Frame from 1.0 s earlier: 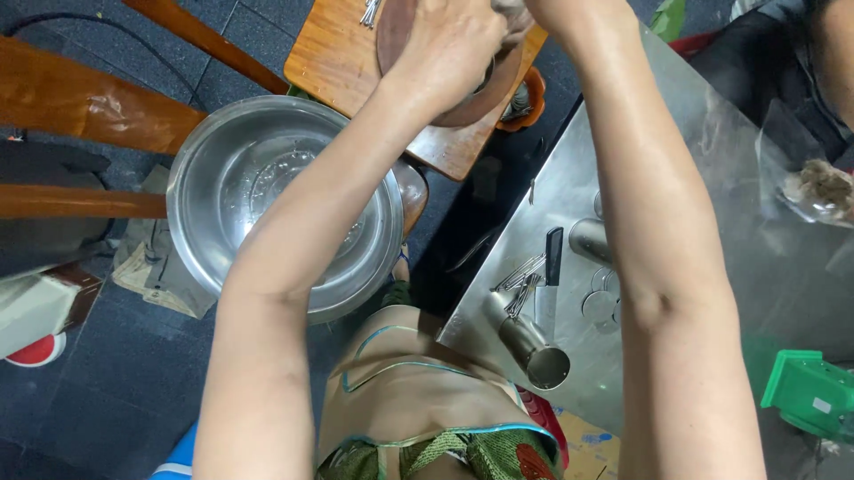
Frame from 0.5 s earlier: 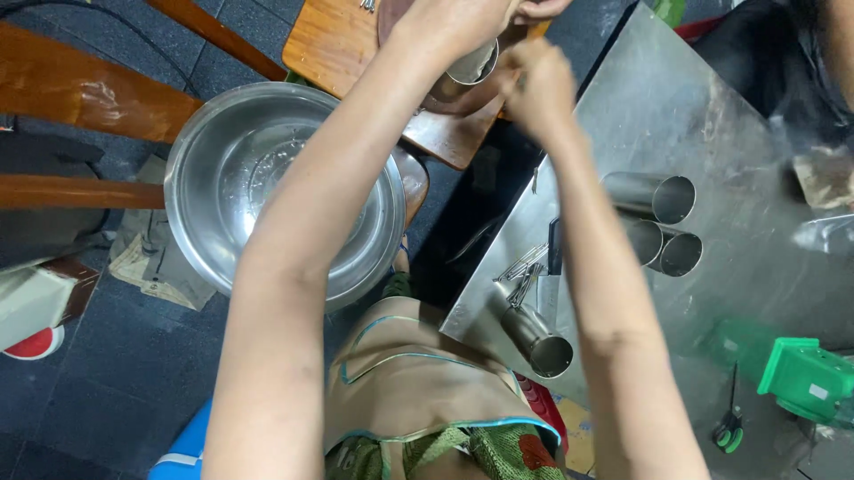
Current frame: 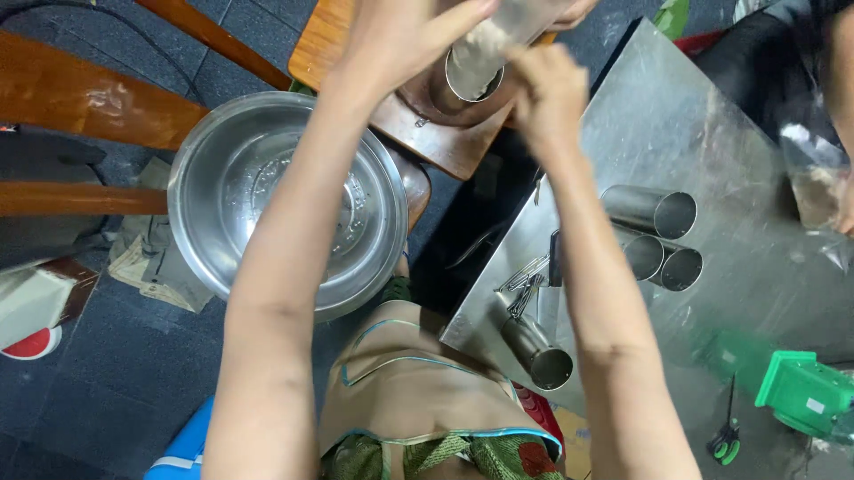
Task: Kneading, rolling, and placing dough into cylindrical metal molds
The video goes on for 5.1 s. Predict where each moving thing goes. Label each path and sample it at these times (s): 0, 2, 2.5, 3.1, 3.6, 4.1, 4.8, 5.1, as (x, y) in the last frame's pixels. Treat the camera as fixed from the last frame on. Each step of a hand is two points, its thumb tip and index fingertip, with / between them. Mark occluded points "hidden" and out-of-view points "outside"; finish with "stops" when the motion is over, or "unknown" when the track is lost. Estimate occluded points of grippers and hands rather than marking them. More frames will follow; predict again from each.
clear plastic bag of dough: (486, 45) hidden (517, 65) (490, 54) (488, 60) (496, 73) (501, 70) (510, 67)

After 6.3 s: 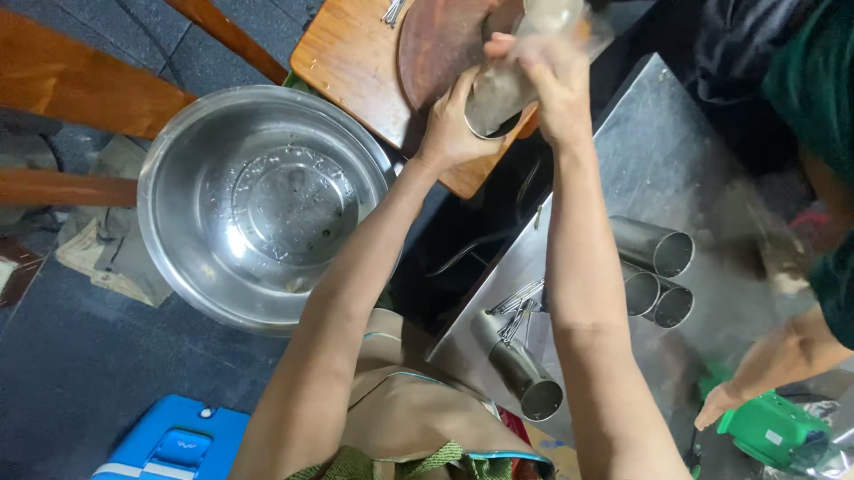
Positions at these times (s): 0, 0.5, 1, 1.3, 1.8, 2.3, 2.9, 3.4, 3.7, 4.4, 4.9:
clear plastic bag of dough: (510, 83) (499, 72) (507, 76) (505, 71) (511, 77) (508, 81) (518, 71) (507, 80) (520, 62) (561, 66) (515, 73)
left hand: (506, 133)/(485, 66) (508, 126)/(486, 49) (514, 107)/(506, 59) (511, 95)/(502, 52) (513, 47)/(513, 53) (518, 44)/(487, 66) (518, 51)/(502, 71) (499, 79)/(507, 66) (539, 79)/(540, 45) (580, 30)/(550, 59) (565, 57)/(544, 38)
right hand: (522, 48)/(502, 49) (516, 25)/(510, 44) (505, 65)/(493, 51) (512, 64)/(504, 39) (522, 76)/(524, 87) (509, 71)/(514, 102) (501, 79)/(507, 70) (535, 45)/(543, 78) (531, 68)/(529, 51) (478, 78)/(493, 96) (532, 78)/(543, 107)

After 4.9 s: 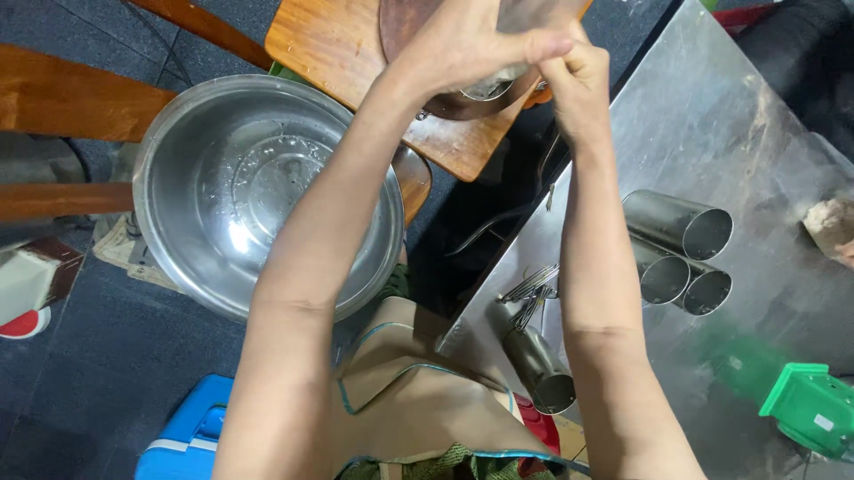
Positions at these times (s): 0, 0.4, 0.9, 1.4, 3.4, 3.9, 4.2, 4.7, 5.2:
cylindrical metal mold: (480, 91) (480, 91) (480, 91) (480, 91) (480, 91) (476, 64) (475, 70) (477, 73) (479, 77)
clear plastic bag of dough: (514, 47) (565, 28) (549, 42) (539, 20) (494, 51) (495, 43) (496, 52) (491, 53) (500, 61)
left hand: (568, 25)/(542, 3) (559, 13)/(532, 37) (561, 18)/(536, 25) outside/(535, 42) unknown
right hand: (536, 49)/(552, 82) (512, 64)/(515, 96) (488, 79)/(498, 74) (487, 28)/outside (490, 34)/outside (512, 10)/(539, 45) (533, 27)/(533, 11) (488, 41)/(488, 12) (502, 39)/(485, 25)

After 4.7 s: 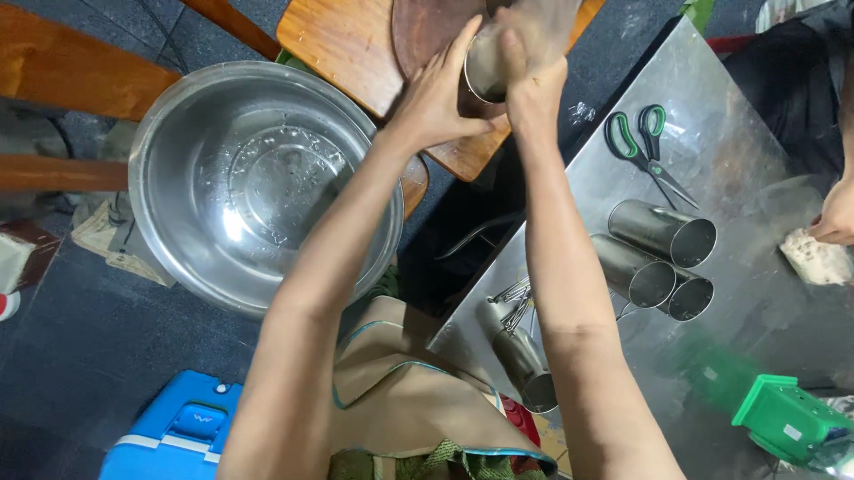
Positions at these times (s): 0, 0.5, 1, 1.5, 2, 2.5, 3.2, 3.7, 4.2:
cylindrical metal mold: (488, 72) (490, 77) (521, 79) (495, 67) (532, 50) (493, 56) (488, 54) (497, 47) (460, 70)
clear plastic bag of dough: (504, 53) (512, 61) (538, 67) (508, 45) (552, 45) (519, 19) (507, 33) (514, 34) (481, 67)
left hand: (490, 125)/(474, 14) (506, 109)/(477, 35) (553, 98)/(496, 9) (513, 110)/(491, 3) (549, 52)/outside (509, 83)/outside (526, 73)/(461, 14) (525, 77)/outside (497, 78)/outside
right hand: (503, 41)/(504, 14) (516, 40)/(500, 26) (568, 31)/(566, 16) (507, 6)/(491, 2) (537, 19)/outside (498, 46)/outside (590, 9)/outside outside (514, 29)/(497, 27)

